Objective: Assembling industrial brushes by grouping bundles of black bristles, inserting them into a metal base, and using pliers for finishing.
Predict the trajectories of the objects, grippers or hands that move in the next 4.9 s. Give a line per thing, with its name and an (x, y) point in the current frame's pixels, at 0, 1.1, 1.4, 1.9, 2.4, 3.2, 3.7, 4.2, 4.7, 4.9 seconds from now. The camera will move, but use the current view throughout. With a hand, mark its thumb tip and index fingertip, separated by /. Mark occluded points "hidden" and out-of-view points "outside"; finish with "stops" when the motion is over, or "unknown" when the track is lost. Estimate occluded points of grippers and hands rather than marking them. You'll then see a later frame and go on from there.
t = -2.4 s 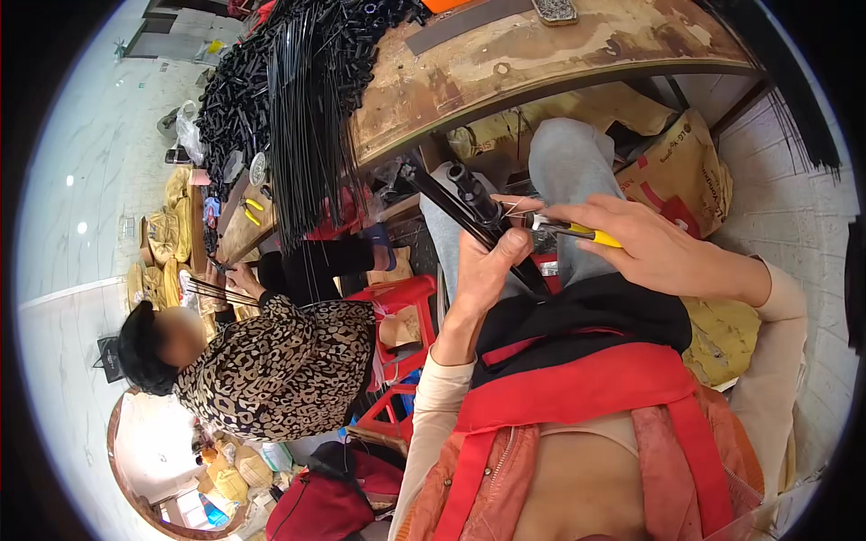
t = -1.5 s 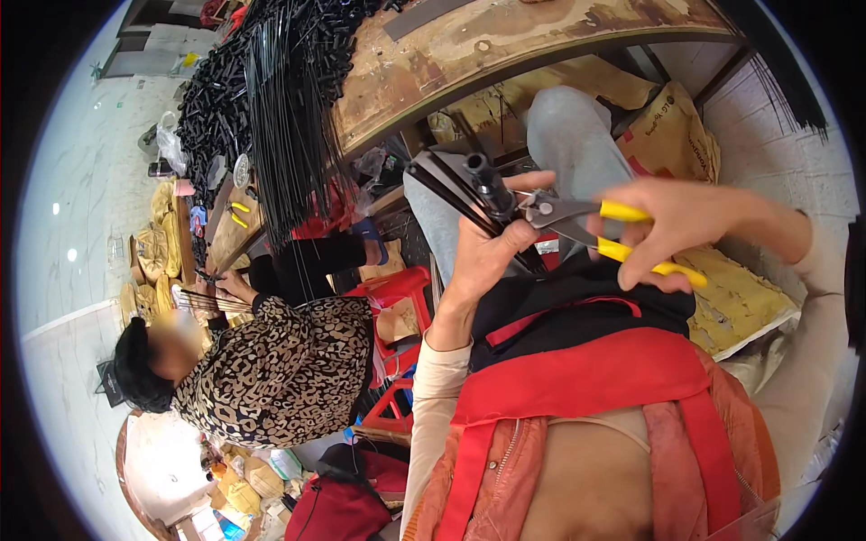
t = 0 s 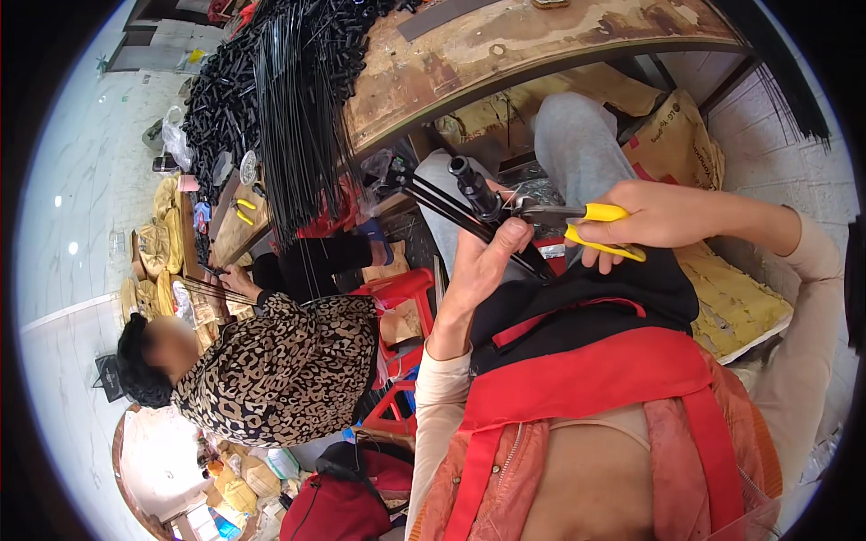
yellow-handled pliers: (576, 222) (577, 216) (569, 197) (541, 169) (515, 157) (526, 155) (526, 153) (535, 162) (551, 169) (572, 206)
bundle of black rods with plastic hub: (479, 219) (477, 216) (467, 206) (442, 205) (437, 189) (453, 176) (453, 180) (457, 188) (463, 190) (471, 196)
left hand: (518, 221)/(515, 202) (521, 227)/(521, 209) (518, 207)/(513, 197) (478, 200)/(475, 198) (472, 184)/(463, 181) (483, 171)/(477, 171) (492, 188)/(484, 156) (497, 186)/(500, 156) (501, 188)/(507, 156) (511, 202)/(519, 173)
right hand: (579, 232)/(592, 252) (584, 236)/(611, 251) (580, 224)/(603, 214) (570, 167)/(516, 140) (539, 155)/(491, 131) (562, 172)/(528, 129) (557, 174)/(537, 135) (569, 185)/(544, 146) (577, 187)/(570, 146) (598, 244)/(594, 228)

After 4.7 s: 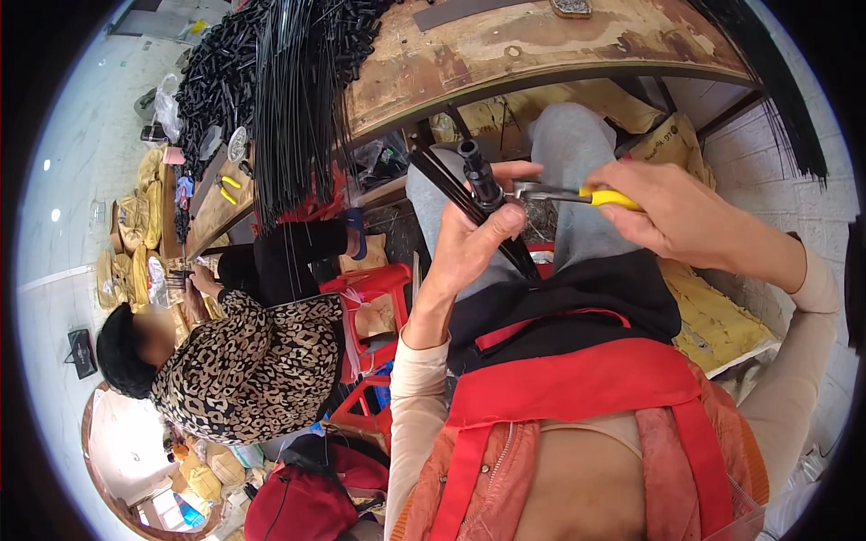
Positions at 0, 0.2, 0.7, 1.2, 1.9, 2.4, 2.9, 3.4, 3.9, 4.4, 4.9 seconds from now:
yellow-handled pliers: (579, 196) (593, 239) (584, 226) (595, 230) (572, 13) outside (601, 1) (587, 163) (590, 172) (601, 232) (598, 235)
bundle of black rods with plastic hub: (476, 206) (485, 213) (485, 214) (491, 220) (492, 158) (489, 168) (482, 200) (484, 219) (490, 225) (505, 218) (498, 218)
left hand: (522, 210)/(528, 173) (532, 227)/(540, 195) (532, 225)/(528, 203) (546, 232)/(533, 211) (528, 158)/(532, 140) (527, 158)/(530, 147) (520, 199)/(525, 171) (460, 214)/(526, 166) (473, 222)/(526, 168) (458, 188)/(535, 187) (470, 204)/(535, 208)
right hand: (605, 221)/(603, 174) (618, 284)/(611, 265) (580, 239)/(582, 237) (599, 242)/(612, 252) (595, 9)/(587, 4) outside (577, 12)/(575, 16) (534, 209)/(528, 206) (538, 216)/(531, 208) (605, 240)/(612, 243) (596, 249)/(601, 253)

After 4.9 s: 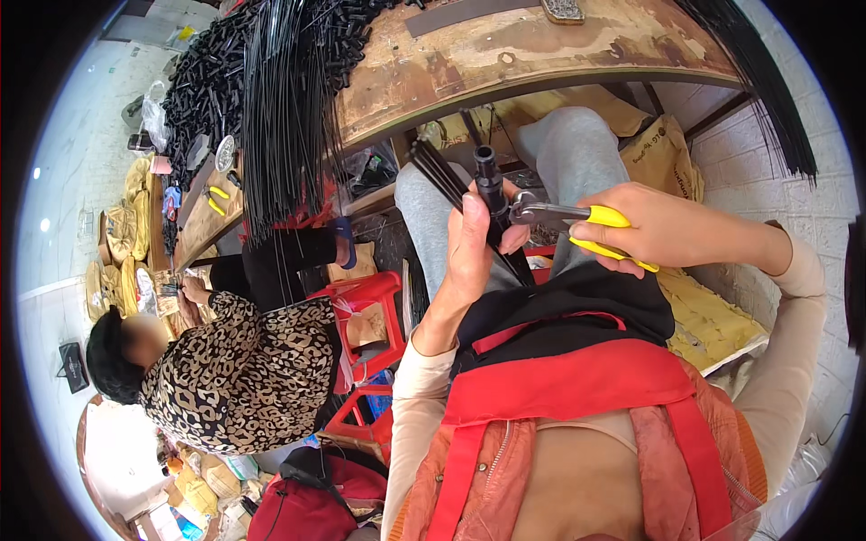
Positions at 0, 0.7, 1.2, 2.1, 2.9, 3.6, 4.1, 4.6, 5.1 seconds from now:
yellow-handled pliers: (582, 225) (585, 102) (641, 26) stops
bundle of black rods with plastic hub: (487, 211) (454, 162) (394, 155) (553, 219) (538, 233) (537, 226) (542, 221) (560, 194) (539, 143)
left hand: (461, 198)/(522, 201) (415, 133)/(457, 130) (218, 215)/(249, 176) (539, 199)/(540, 169) (528, 215)/(517, 191) (522, 213)/(520, 199) (514, 200)/(507, 188) (536, 173)/(534, 160) (538, 129)/(519, 123)
right hand: (581, 237)/(585, 242) (587, 131)/(589, 116) (577, 223)/(554, 205) (558, 209)/(572, 179) (528, 243)/(546, 213) (550, 234)/(554, 192) (538, 213)/(537, 183) (566, 138)/(560, 122) outside

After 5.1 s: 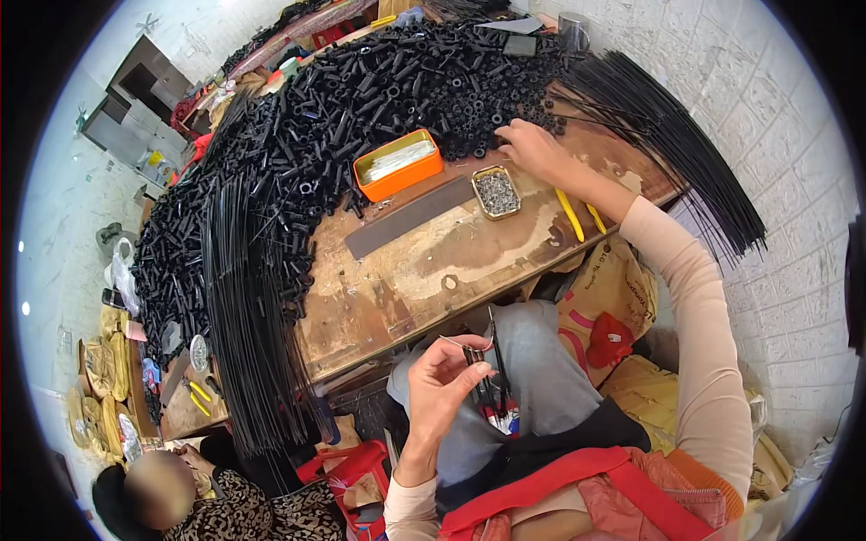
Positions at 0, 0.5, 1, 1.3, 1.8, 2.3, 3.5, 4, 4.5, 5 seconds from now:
yellow-handled pliers: (576, 208) (576, 208) (576, 208) (576, 208) (576, 208) (576, 208) (576, 208) (576, 208) (576, 208) (570, 179)
bundle of black rods with plastic hub: (490, 381) (508, 399) (529, 461) (520, 474) (518, 488) (538, 488) (484, 456) (482, 456) (452, 440) (480, 417)
black plastic ring cap: (501, 139) (514, 305) (535, 421) (527, 443) (531, 451) (557, 443) (432, 427) (432, 427) (403, 413) (460, 385)
left hand: (487, 367)/(468, 365) (520, 392)/(502, 380) (546, 448)/(545, 411) (531, 456)/(528, 421) (528, 453)/(525, 432) (534, 460)/(539, 443) (468, 442)/(420, 415) (448, 440)/(437, 407) (432, 407)/(427, 392) (486, 388)/(468, 371)
right hand: (507, 147)/(503, 137) (528, 302)/(509, 285) (556, 424)/(551, 413) (540, 448)/(532, 430) (545, 453)/(539, 437) (566, 465)/(574, 448) (485, 445)/(487, 438) (476, 442)/(480, 433) (507, 358)/(515, 349) (568, 191)/(584, 184)

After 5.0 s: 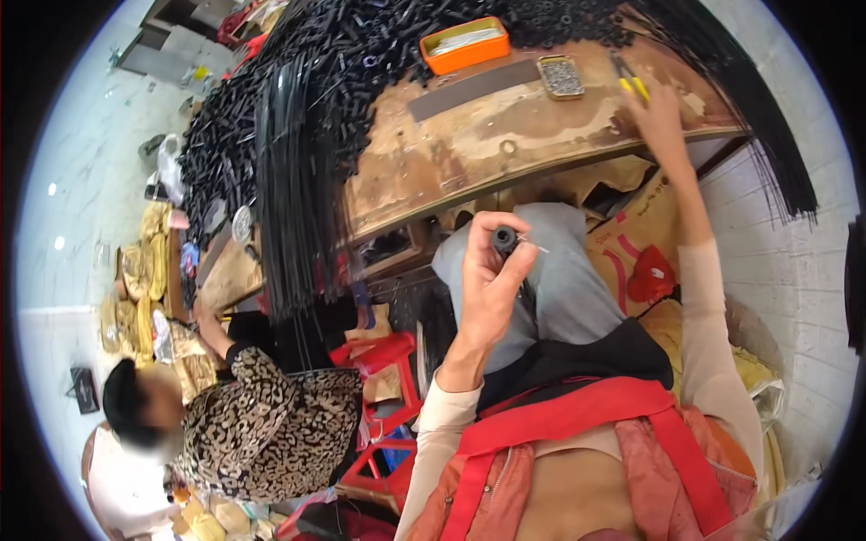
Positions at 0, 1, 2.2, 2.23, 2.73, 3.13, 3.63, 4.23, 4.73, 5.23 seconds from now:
yellow-handled pliers: (632, 84) (587, 356) (571, 335) (571, 343) (565, 347) (563, 340) (563, 109) (555, 48) (570, 77) (522, 311)
bundle of black rods with plastic hub: (520, 279) (521, 360) (511, 351) (512, 352) (512, 357) (507, 346) (495, 287) (517, 299) (498, 353) (483, 361)
black plastic ring cap: (505, 239) (506, 341) (487, 318) (486, 319) (492, 323) (485, 309) (452, 245) (508, 260) (464, 311) (448, 312)
left hand: (530, 246)/(515, 227) (539, 357)/(542, 307) (516, 334)/(523, 285) (513, 339)/(524, 288) (513, 341)/(519, 300) (510, 323)/(506, 310) (466, 244)/(476, 241) (523, 262)/(528, 260) (457, 327)/(493, 273) (432, 326)/(471, 271)
right hand: (629, 95)/(645, 93) (599, 340)/(585, 313) (589, 351)/(576, 314) (587, 361)/(571, 326) (569, 345)/(575, 338) (573, 341)/(588, 340) (578, 121)/(569, 113) (556, 68)/(558, 67) (540, 89)/(536, 95) (496, 308)/(492, 300)

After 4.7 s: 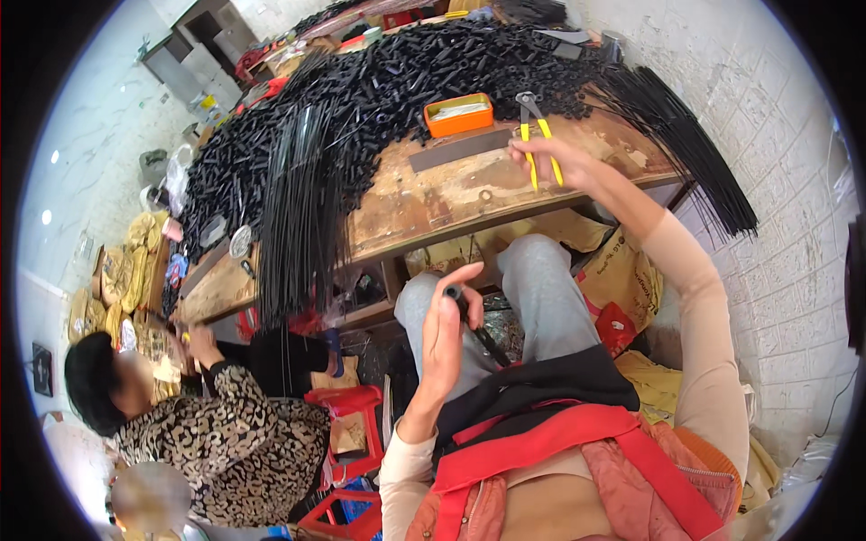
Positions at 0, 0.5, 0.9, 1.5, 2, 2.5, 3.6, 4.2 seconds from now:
yellow-handled pliers: (534, 134) (507, 236) (523, 283) (511, 284) (511, 278) (506, 283) (487, 250) (531, 309)
left hand: (448, 298)/(474, 269) (428, 298)/(457, 267) (443, 305)/(475, 273) (444, 300)/(470, 269) (438, 307)/(461, 273) (434, 298)/(462, 265) (435, 294)/(461, 256) (446, 293)/(483, 299)
right hand: (513, 147)/(510, 152) (478, 285)/(475, 282) (490, 295)/(488, 288) (487, 292)/(480, 283) (478, 298)/(480, 288) (478, 293)/(476, 285) (475, 276)/(480, 267) (536, 322)/(516, 308)

